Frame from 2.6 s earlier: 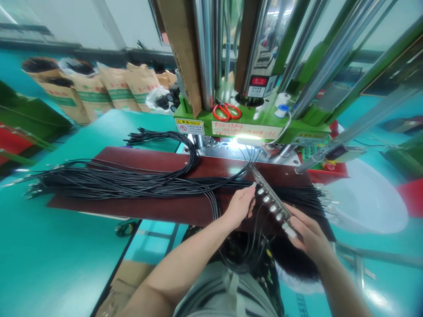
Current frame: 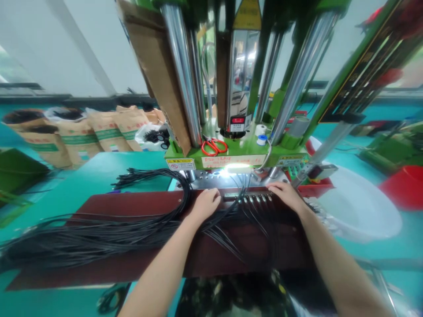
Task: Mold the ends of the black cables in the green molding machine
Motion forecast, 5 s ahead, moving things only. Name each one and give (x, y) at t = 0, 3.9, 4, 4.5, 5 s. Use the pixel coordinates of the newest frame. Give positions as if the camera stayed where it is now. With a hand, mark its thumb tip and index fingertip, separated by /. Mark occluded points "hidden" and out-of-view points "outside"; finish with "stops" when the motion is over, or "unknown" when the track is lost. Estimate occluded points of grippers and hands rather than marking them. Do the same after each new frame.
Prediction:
metal cable fixture bar: (250, 195) (239, 196) stops
metal cable fixture bar: hidden (239, 156) (239, 157) (231, 172) (238, 171)
bunch of black cables: (231, 205) (251, 192) (251, 196) (243, 238) outside
left hand: (218, 197)/(219, 200) (261, 183)/(265, 188) (258, 189)/(261, 194) (253, 238)/(255, 249) outside
right hand: (270, 186)/(266, 187) (262, 145)/(258, 149) (264, 149)/(263, 153) (256, 165)/(257, 168) (260, 171)/(261, 174)

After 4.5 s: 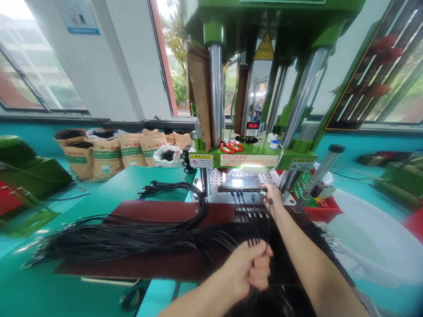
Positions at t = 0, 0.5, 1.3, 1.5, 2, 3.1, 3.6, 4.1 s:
metal cable fixture bar: (251, 207) (251, 207) (251, 207) (251, 207) (261, 206) hidden hidden (246, 176)
metal cable fixture bar: (243, 189) (247, 189) (257, 202) (254, 203) (249, 202) stops
bunch of black cables: (255, 242) (227, 282) (173, 186) (172, 187) (188, 188) hidden hidden hidden
bunch of black cables: (270, 242) (270, 242) (270, 242) (270, 242) (276, 245) (250, 201) (251, 203) (251, 206)
left hand: (264, 241)/(266, 250) (233, 288)/(236, 310) (174, 183)/(175, 185) (176, 183)/(175, 185) (266, 247)/(260, 240) (252, 183)/(253, 184) (244, 181)/(248, 184) (237, 184)/(233, 178)
right hand: (264, 184)/(266, 187) (268, 189)/(269, 192) (275, 203)/(273, 201) (279, 209)/(271, 208) (281, 207)/(276, 208) unknown

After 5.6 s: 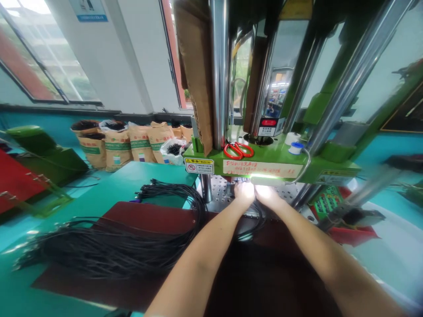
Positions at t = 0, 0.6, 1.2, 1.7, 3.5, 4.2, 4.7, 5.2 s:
left hand: (252, 189)/(251, 188) (252, 185)/(249, 182) (254, 188)/(250, 180) (247, 187)/(244, 178) (229, 231)/(232, 222) unknown

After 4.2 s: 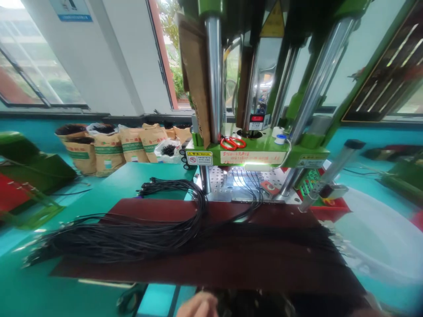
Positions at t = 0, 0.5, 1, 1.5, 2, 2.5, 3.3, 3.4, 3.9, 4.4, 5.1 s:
right hand: (339, 291)/(332, 269) (319, 278)/(326, 257) (320, 280)/(325, 264) (322, 282)/(324, 271) (324, 283)/(326, 280) (323, 285)/(323, 278) (322, 287)/(320, 265) (323, 288)/(320, 265) (326, 290)/(320, 267) unknown

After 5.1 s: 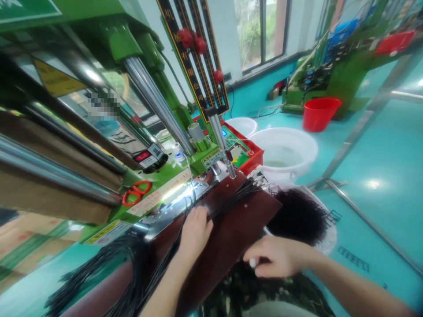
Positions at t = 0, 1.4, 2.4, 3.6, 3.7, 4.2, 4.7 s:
metal cable fixture bar: (194, 201) (194, 201) (203, 193) (227, 199) (228, 199) (226, 203) (228, 202)
bunch of black cables: (218, 210) (242, 265) (221, 262) (233, 265) stops
left hand: (208, 218)/(209, 217) (240, 235)/(249, 241) (206, 229)/(215, 233) (237, 218)/(234, 225) (237, 218)/(234, 225) (230, 215)/(230, 224) unknown
right hand: (259, 275)/(243, 265) (216, 214)/(205, 222) (211, 190)/(206, 186) (235, 208)/(230, 203) (235, 208)/(230, 203) (232, 213)/(228, 206) (235, 209)/(230, 205)

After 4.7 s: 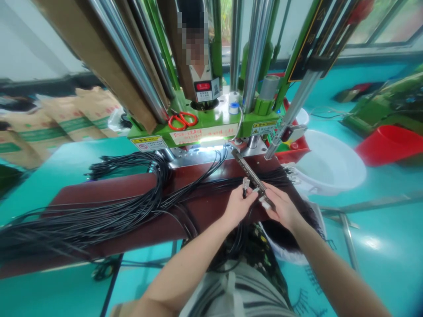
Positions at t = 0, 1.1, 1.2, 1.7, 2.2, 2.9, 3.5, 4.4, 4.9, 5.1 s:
metal cable fixture bar: (253, 179) (252, 176) (251, 176) (248, 180) (251, 180) (246, 184) (246, 185) (247, 188) (240, 191) (245, 190)
right hand: (266, 189)/(258, 182) (264, 190)/(258, 182) (264, 191)/(258, 183) (259, 195)/(254, 185) (262, 192)/(257, 184) (258, 196)/(253, 188) (260, 194)/(254, 187) (262, 197)/(255, 189) (258, 201)/(248, 192) (259, 198)/(252, 190)

